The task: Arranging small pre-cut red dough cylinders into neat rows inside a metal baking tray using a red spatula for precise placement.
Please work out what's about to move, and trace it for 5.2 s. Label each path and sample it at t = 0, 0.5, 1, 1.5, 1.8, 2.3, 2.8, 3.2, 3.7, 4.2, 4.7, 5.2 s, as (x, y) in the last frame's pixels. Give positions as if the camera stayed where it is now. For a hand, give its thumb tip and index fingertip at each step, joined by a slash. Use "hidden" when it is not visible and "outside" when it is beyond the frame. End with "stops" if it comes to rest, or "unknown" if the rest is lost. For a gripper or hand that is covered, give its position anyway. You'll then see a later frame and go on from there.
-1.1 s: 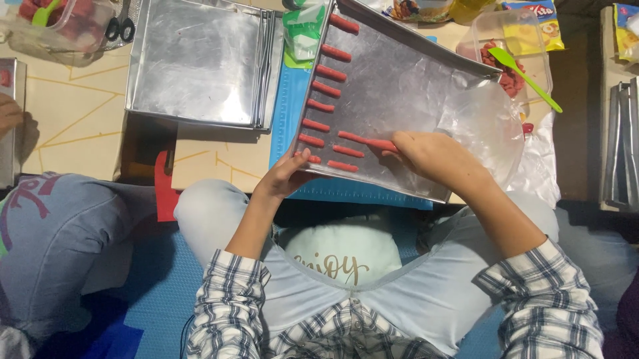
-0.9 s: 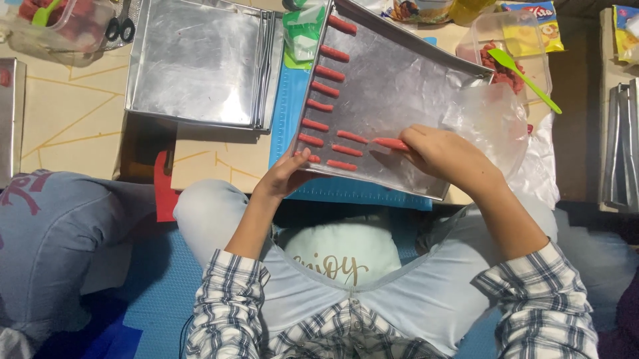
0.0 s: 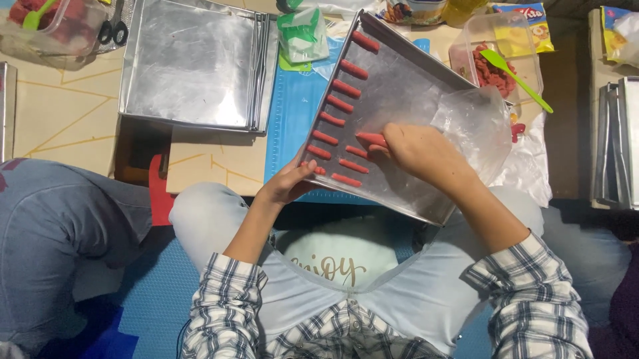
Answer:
clear piping bag of red dough: (449, 134) (449, 133) (449, 132) (448, 131) (449, 131) (451, 131) (452, 131) (455, 131) (458, 131) (460, 132) (469, 133) (474, 134)
right hand: (375, 147)/(393, 142) (373, 144)/(390, 141) (376, 144)/(390, 141) (380, 142)/(390, 143) (382, 141)/(387, 141) (382, 140)/(387, 140) (385, 139)/(389, 141) (388, 140)/(388, 141) (390, 141)/(389, 142) (394, 141)/(392, 143) (398, 147)/(404, 145) (391, 138)/(407, 135)

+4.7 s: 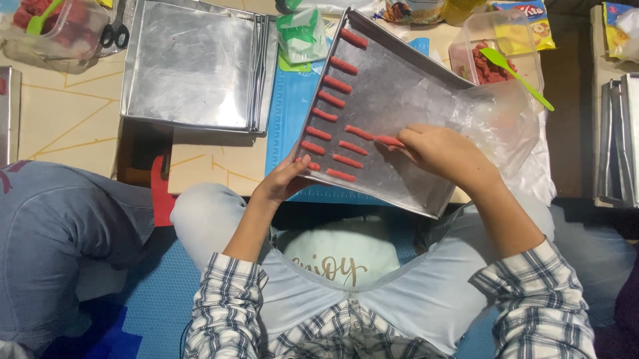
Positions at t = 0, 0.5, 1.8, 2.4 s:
metal baking tray with red dough strips: (389, 119) (395, 127) stops
right hand: (398, 147)/(404, 144) (391, 137)/(407, 134) (383, 134)/(389, 137) (385, 132)/(389, 134)

